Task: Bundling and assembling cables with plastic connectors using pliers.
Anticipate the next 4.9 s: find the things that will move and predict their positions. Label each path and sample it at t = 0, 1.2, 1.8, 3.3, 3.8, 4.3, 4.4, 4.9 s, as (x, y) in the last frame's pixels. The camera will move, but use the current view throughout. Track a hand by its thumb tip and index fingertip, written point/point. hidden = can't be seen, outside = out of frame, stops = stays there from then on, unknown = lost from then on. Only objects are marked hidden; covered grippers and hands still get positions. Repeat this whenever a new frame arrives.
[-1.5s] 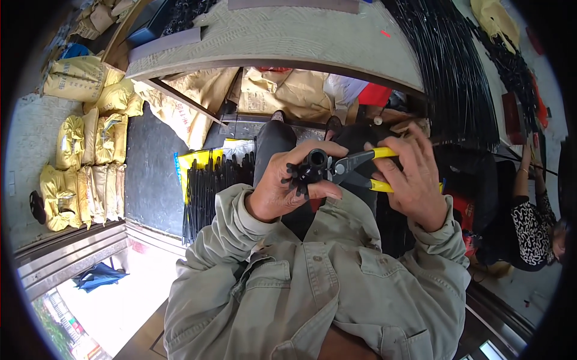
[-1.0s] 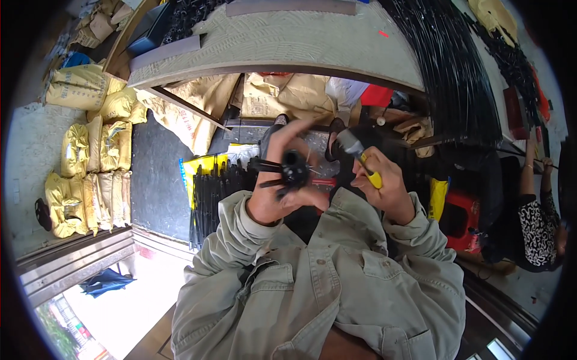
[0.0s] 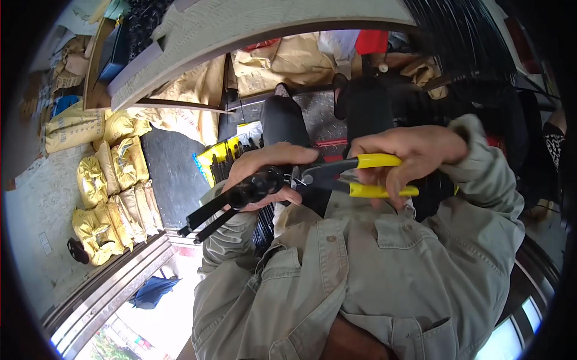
yellow-handled pliers: (350, 175) (333, 129) (315, 140) (294, 137) outside outside outside outside
bundle of black rods with tubular connector: (257, 189) (251, 134) (246, 112) (223, 142) (253, 130) (247, 132) (246, 125) (228, 125)
left hand: (304, 198)/(294, 124) (237, 142)/(289, 108) (214, 116)/(276, 99) (224, 137)/(232, 130) (235, 129)/(272, 107) (244, 129)/(279, 111) (241, 124)/(277, 107) (225, 123)/(259, 105)
right hand: (369, 180)/(350, 145) (359, 148)/(355, 128) (334, 172)/(329, 169) (325, 154)/(314, 135) outside outside outside outside

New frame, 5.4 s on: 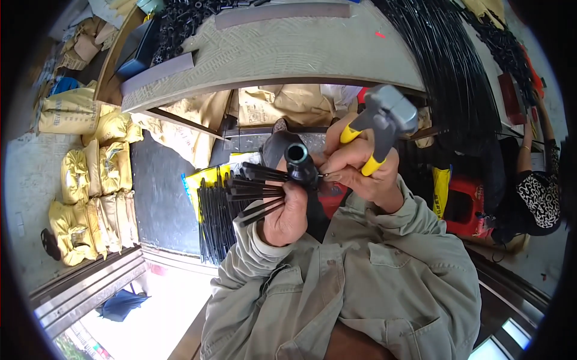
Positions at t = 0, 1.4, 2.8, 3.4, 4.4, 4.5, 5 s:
yellow-handled pliers: (368, 139) (380, 169) (380, 166) (387, 191) (334, 191) (336, 194) (339, 198)
bundle of black rods with tubular connector: (296, 175) (291, 200) (305, 177) (306, 190) (255, 181) (253, 181) (261, 188)
left hand: (286, 183)/(315, 159) (287, 204)/(306, 166) (301, 188)/(324, 161) (303, 202)/(334, 170) (233, 193)/(285, 165) (229, 197)/(282, 169) (245, 203)/(293, 174)
right hand: (327, 175)/(330, 167) (349, 207)/(355, 199) (394, 163)/(392, 147) (399, 208)/(388, 201) (333, 209)/(328, 196) stops

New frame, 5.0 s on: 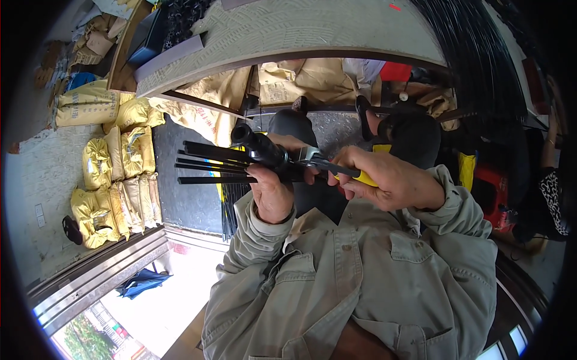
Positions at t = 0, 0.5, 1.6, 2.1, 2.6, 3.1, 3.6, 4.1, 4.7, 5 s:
yellow-handled pliers: (350, 173) (354, 172) (384, 19) stops
bundle of black rods with tubular connector: (263, 159) (273, 158) (422, 162) (363, 144) (372, 144) (277, 125) (248, 126) (281, 76) (379, 95) (382, 96)
round black plastic cap connector: hidden hidden hidden hidden hidden hidden hidden (278, 41) (397, 76) (397, 79)
left hand: (242, 174)/(300, 147) (264, 171)/(312, 145) (280, 112)/(296, 117) (363, 154)/(363, 134) (372, 167)/(373, 133) (284, 138)/(297, 125) (253, 136)/(270, 125) (303, 82)/(288, 62) (399, 106)/(381, 81) (406, 105)/(388, 78)
right hand: (344, 187)/(341, 174) (350, 185)/(347, 171) (458, 172)/(440, 156) (346, 159)/(340, 146) (370, 160)/(383, 142) (248, 14)/(248, 16) (201, 18)/(196, 12) (276, 33)/(279, 34) (403, 67)/(406, 61) (396, 67)/(409, 60)

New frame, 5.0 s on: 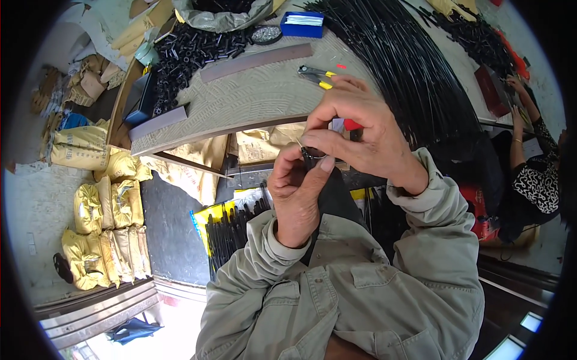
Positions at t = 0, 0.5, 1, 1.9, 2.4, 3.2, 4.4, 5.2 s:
yellow-handled pliers: (325, 77) (325, 77) (325, 77) (325, 77) (325, 77) (325, 77) (326, 75) (323, 180)
bundle of black rods with tubular connector: (309, 161) (300, 160) (296, 164) (279, 199) (270, 215) (270, 204) stops
round black plastic cap connector: (314, 148) (302, 145) (297, 153) (277, 195) (268, 213) (253, 204) (257, 201) (263, 200)
left hand: (330, 163)/(312, 146) (311, 168)/(294, 145) (301, 173)/(285, 146) (271, 206)/(269, 185) (264, 224)/(270, 204) (261, 209)/(252, 186) (243, 211)/(275, 195) (253, 206)/(281, 198)
right hand: (312, 140)/(322, 132) (311, 153)/(310, 136) (311, 160)/(308, 144) (286, 218)/(297, 198) (285, 223)/(287, 204) (279, 210)/(280, 197) (327, 85)/(338, 76) (328, 168)/(322, 145)

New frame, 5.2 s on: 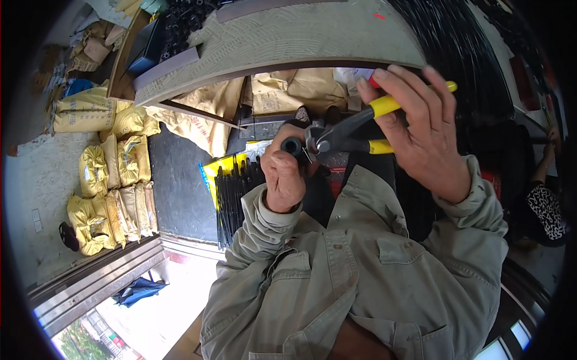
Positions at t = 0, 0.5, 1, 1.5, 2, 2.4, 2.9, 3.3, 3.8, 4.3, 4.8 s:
yellow-handled pliers: (368, 129) (366, 147) (376, 163) (386, 192) (382, 176) (357, 153) outside outside outside (372, 77) (378, 158)
bundle of black rods with tubular connector: (298, 153) (299, 154) (319, 172) (325, 189) (322, 180) (313, 158) (299, 143) (270, 137) (262, 129) (287, 145) (300, 150)
round black plastic cap connector: (291, 146) (296, 149) (313, 171) (318, 189) (315, 181) (307, 157) (294, 141) (264, 137) (255, 127) (280, 143) (294, 147)
left hand: (280, 153)/(311, 147) (304, 167)/(310, 131) (345, 200)/(338, 151) (339, 219)/(351, 170) (345, 215)/(345, 165) (313, 172)/(324, 135) (284, 148)/(308, 123) (257, 141)/(288, 122) (241, 128)/(277, 115) (276, 136)/(296, 133) (316, 164)/(318, 143)
right hand: (374, 116)/(374, 85) (380, 152)/(387, 133) (393, 180)/(387, 159) (413, 224)/(387, 190) (410, 204)/(392, 168) (366, 160)/(366, 146) outside outside outside (324, 126)/(329, 120) (361, 170)/(363, 160)

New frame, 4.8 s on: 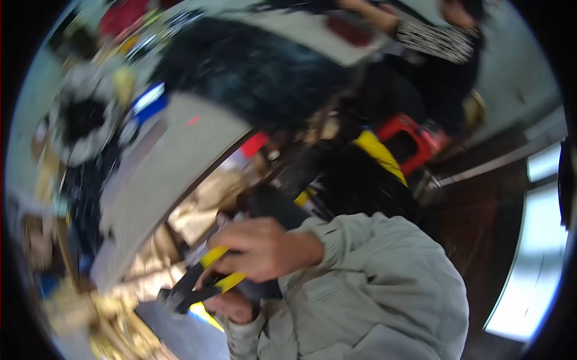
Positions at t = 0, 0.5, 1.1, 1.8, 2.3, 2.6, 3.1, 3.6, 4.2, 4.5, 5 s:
yellow-handled pliers: (206, 274) (208, 247) (198, 241) (244, 244) (250, 227) (239, 224) (220, 247) (252, 258) (169, 183) (168, 166) (182, 160)
bundle of black rods with tubular connector: (200, 275) (210, 272) (207, 269) (202, 272) (198, 277) (190, 276) (198, 284) (210, 285) (187, 288) (177, 346) (217, 286)
round black plastic cap connector: (195, 276) (205, 273) (201, 268) (198, 273) (195, 277) (187, 276) (196, 281) (206, 287) hidden hidden hidden
left hand: (212, 280)/(210, 260) (199, 281)/(208, 257) (193, 277)/(192, 249) (190, 273)/(205, 258) (188, 290)/(202, 256) (180, 288)/(193, 252) (186, 298)/(189, 265) (190, 294)/(209, 265) outside outside (210, 273)/(199, 271)
right hand: (231, 269)/(227, 262) (226, 273)/(224, 265) (216, 270)/(215, 261) (243, 253)/(231, 241) (244, 227)/(230, 222) (234, 220)/(217, 215) (248, 245)/(241, 234) (291, 250)/(276, 246) (186, 196)/(176, 178) (174, 179)/(167, 160) (212, 76)/(216, 63)

